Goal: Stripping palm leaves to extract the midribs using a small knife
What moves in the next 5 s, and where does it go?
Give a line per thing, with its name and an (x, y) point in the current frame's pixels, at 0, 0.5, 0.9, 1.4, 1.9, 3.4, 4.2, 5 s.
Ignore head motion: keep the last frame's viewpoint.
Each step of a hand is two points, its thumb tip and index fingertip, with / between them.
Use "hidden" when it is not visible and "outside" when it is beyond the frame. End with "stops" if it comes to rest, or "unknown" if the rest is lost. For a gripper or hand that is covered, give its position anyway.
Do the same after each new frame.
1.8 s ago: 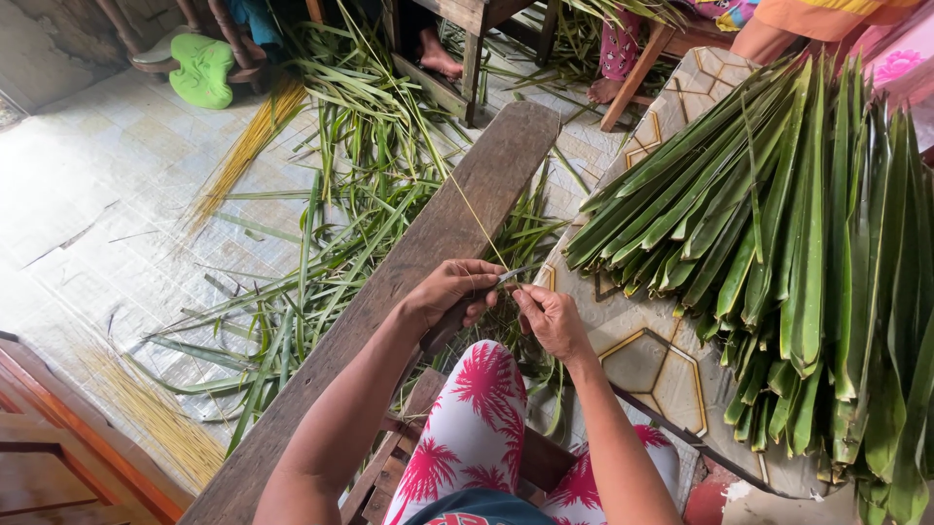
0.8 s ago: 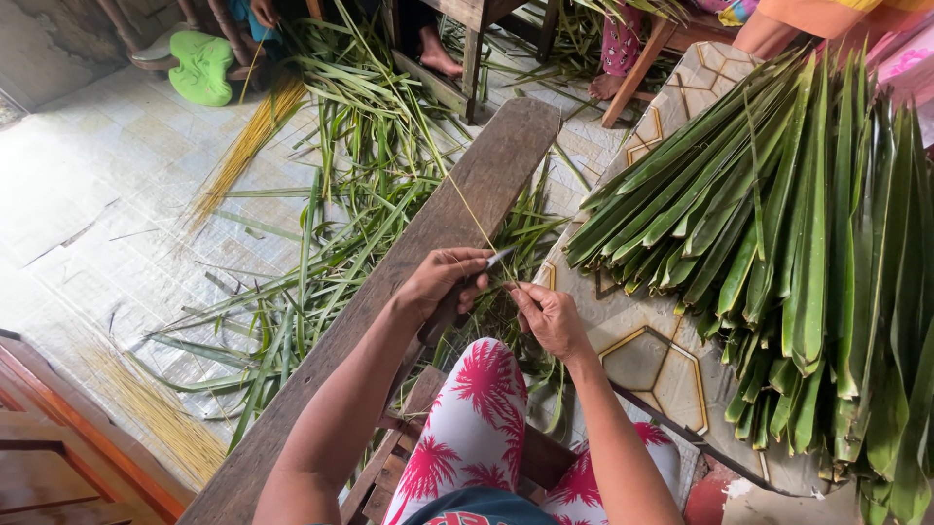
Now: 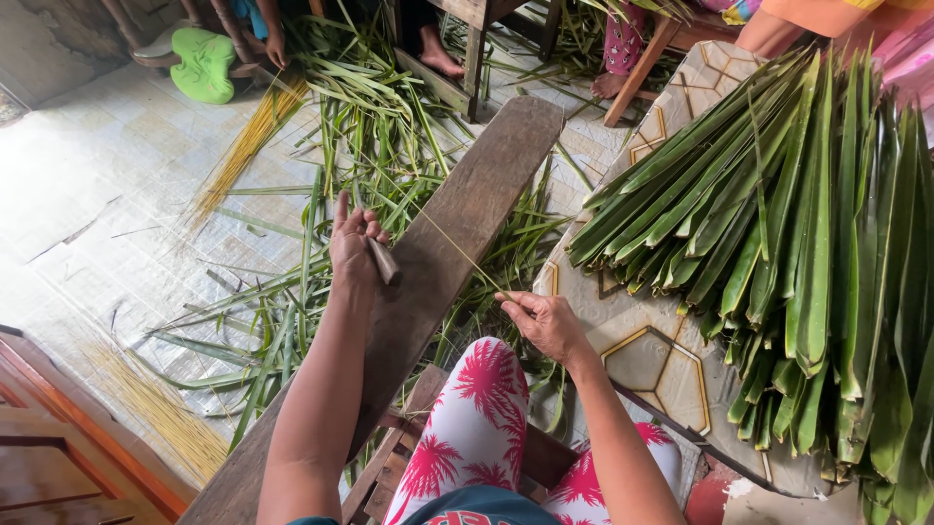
small knife with dark handle: (372, 246) (465, 300) (430, 255) (401, 245) (467, 290) (497, 300) (377, 239) (483, 307)
thin yellow-green palm midrib: (406, 197) (434, 167) (405, 187) (402, 198) (441, 170) (470, 148) (414, 186) (456, 153)
left hand: (355, 207)/(341, 189) (489, 270)/(502, 261) (434, 222)/(442, 212) (393, 204)/(398, 192) (484, 259)/(493, 251) (510, 272)/(517, 264) (362, 198)/(364, 188) (506, 280)/(513, 270)
right hand: (507, 304)/(496, 294) (512, 294)/(505, 298) (510, 302)/(500, 297) (512, 306)/(503, 294) (516, 299)/(511, 288) (527, 286)/(523, 280) (517, 305)/(511, 293) (528, 293)/(525, 283)

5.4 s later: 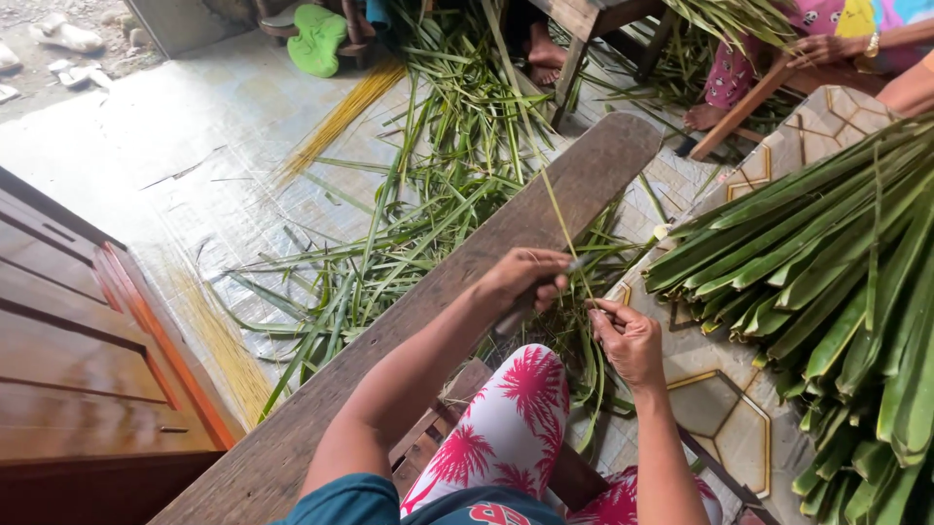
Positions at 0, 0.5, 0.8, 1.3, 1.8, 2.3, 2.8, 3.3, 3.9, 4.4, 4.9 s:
small knife with dark handle: (533, 295) (495, 259) (549, 301) (555, 312) (560, 315) (552, 308) (515, 270) (514, 261) (492, 246) (485, 243) (499, 272)
thin yellow-green palm midrib: (544, 175) (514, 204) (557, 165) (547, 171) (537, 169) (533, 173) (509, 183) (509, 180) (491, 190) (495, 190) (541, 173)
left hand: (562, 263)/(568, 257) (509, 215)/(515, 203) (570, 274)/(576, 265) (579, 283)/(586, 272) (584, 292)/(590, 285) (579, 283)/(582, 280) (534, 236)/(536, 232) (530, 231)/(530, 226) (503, 212)/(504, 209) (498, 209)/(496, 207) (523, 233)/(527, 226)

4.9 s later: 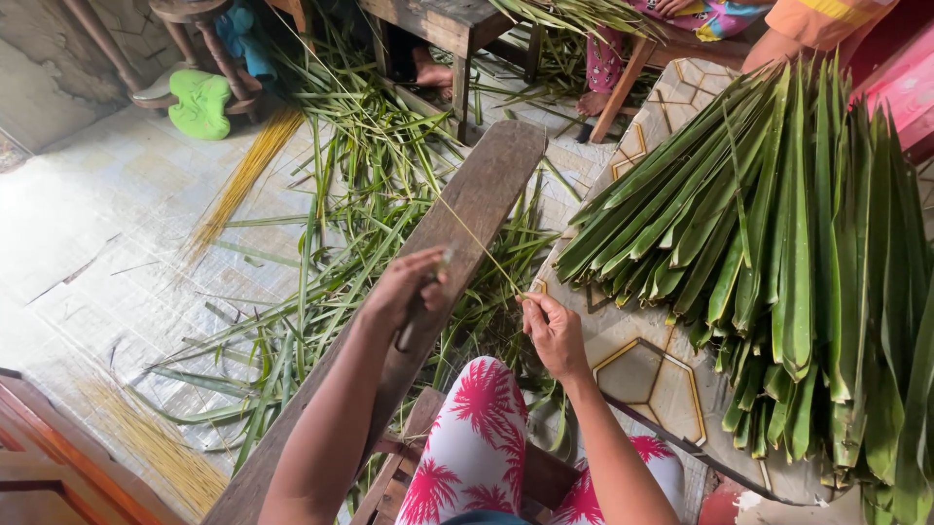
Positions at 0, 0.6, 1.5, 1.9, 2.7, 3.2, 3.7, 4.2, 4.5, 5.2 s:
small knife with dark handle: (422, 296) (480, 326) (469, 304) (404, 264) (464, 306) (389, 266) (475, 313) (485, 315) (460, 301) (388, 260)
thin yellow-green palm midrib: (433, 194) (423, 200) (433, 196) (421, 197) (424, 196) (393, 221) (445, 181) (437, 180) (432, 194) (397, 221)
left hand: (434, 254)/(439, 246) (499, 298)/(505, 293) (488, 271)/(491, 269) (398, 231)/(402, 226) (485, 274)/(489, 269) (381, 224)/(382, 218) (497, 283)/(504, 272) (504, 290)/(511, 282) (477, 267)/(483, 260) (379, 220)/(383, 212)

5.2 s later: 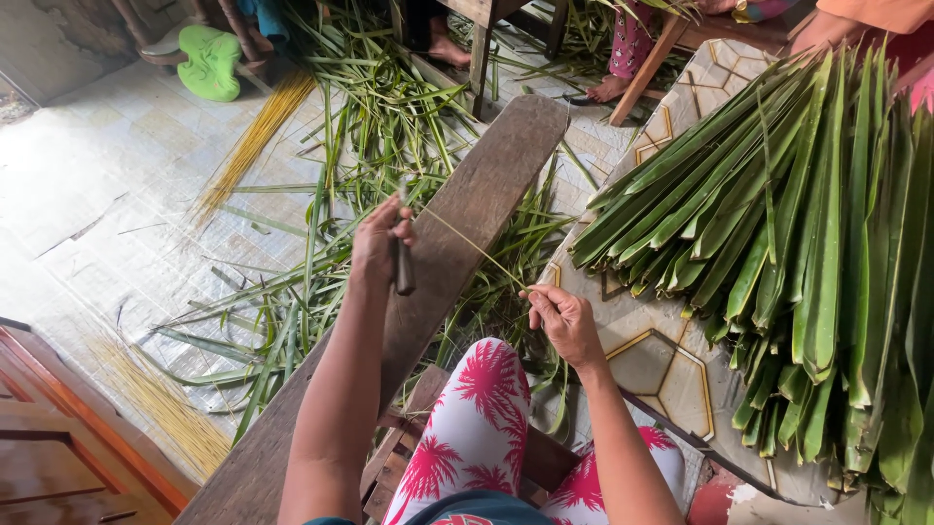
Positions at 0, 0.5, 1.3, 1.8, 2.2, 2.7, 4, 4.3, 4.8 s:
small knife with dark handle: (401, 241) (472, 293) (496, 302) (496, 302) (494, 302) (489, 299) (454, 280) (476, 291) (457, 270)
thin yellow-green palm midrib: (414, 201) (459, 167) (454, 163) (443, 167) (456, 157) (453, 159) (454, 168) (449, 173) (437, 175)
left hand: (394, 199)/(398, 191) (495, 259)/(507, 247) (516, 279)/(521, 271) (518, 278)/(518, 274) (516, 276)/(518, 274) (512, 272)/(515, 268) (474, 246)/(486, 233) (497, 262)/(505, 255) (468, 235)/(474, 222)

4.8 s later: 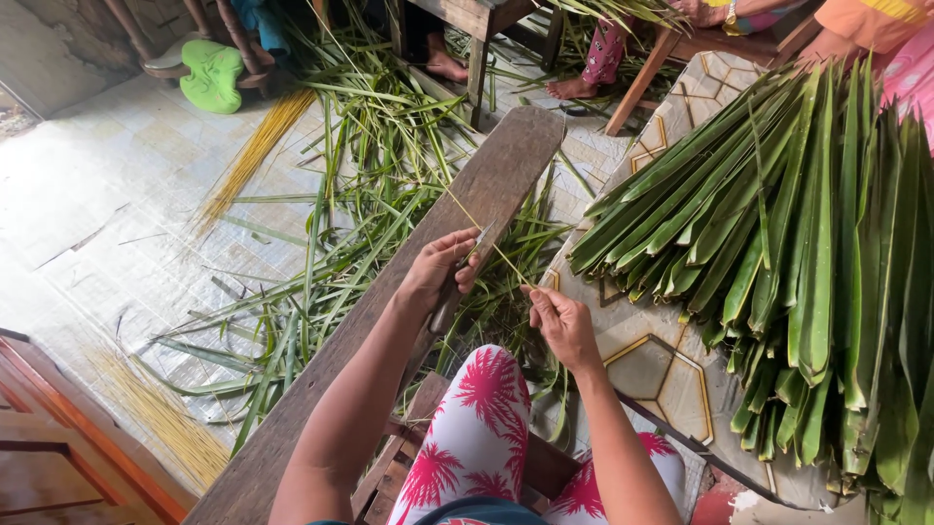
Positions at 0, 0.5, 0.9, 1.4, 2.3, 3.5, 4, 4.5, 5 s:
small knife with dark handle: (458, 276) (462, 276) (464, 275) (478, 293) (493, 301) (495, 303) (443, 264) (408, 250) (461, 281)
left hand: (469, 241)/(475, 228) (474, 244)/(482, 229) (476, 246)/(485, 230) (499, 261)/(509, 251) (515, 277)/(524, 271) (512, 274)/(523, 262) (449, 228)/(454, 217) (400, 206)/(404, 197) (482, 253)/(490, 242)
right hand: (533, 292)/(519, 290) (541, 291)/(527, 293) (543, 290)/(528, 287) (536, 293)/(525, 288) (540, 293)/(532, 283) (542, 294)/(538, 279) (539, 296)/(531, 284) stops

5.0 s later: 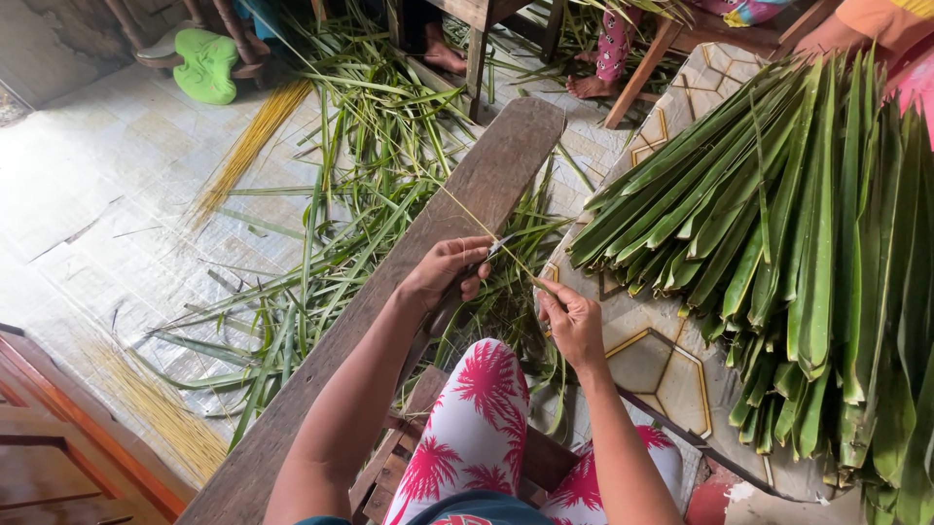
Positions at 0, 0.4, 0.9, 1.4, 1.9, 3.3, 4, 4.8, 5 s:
small knife with dark handle: (461, 279) (480, 298) (470, 264) (487, 285) (484, 289) (476, 278) (490, 296) (461, 280) (453, 274)
thin yellow-green palm midrib: (438, 182) (439, 184) (504, 160) (739, 197) (699, 375) (673, 426) (612, 401) (582, 386) (575, 385)
left hand: (482, 250)/(490, 240) (506, 269)/(514, 261) (470, 228)/(476, 217) (504, 259)/(515, 252) (509, 259)/(523, 248) (496, 247)/(506, 242) (510, 273)/(518, 269) (483, 252)/(489, 246) (478, 247)/(481, 241)
right hand: (540, 295)/(533, 283) (540, 295)/(531, 286) (562, 284)/(549, 276) (596, 268)/(593, 259) (544, 267)/(553, 256) (548, 299)/(536, 298) (537, 293)/(527, 292) (524, 295)/(513, 290) (522, 297)/(510, 294)

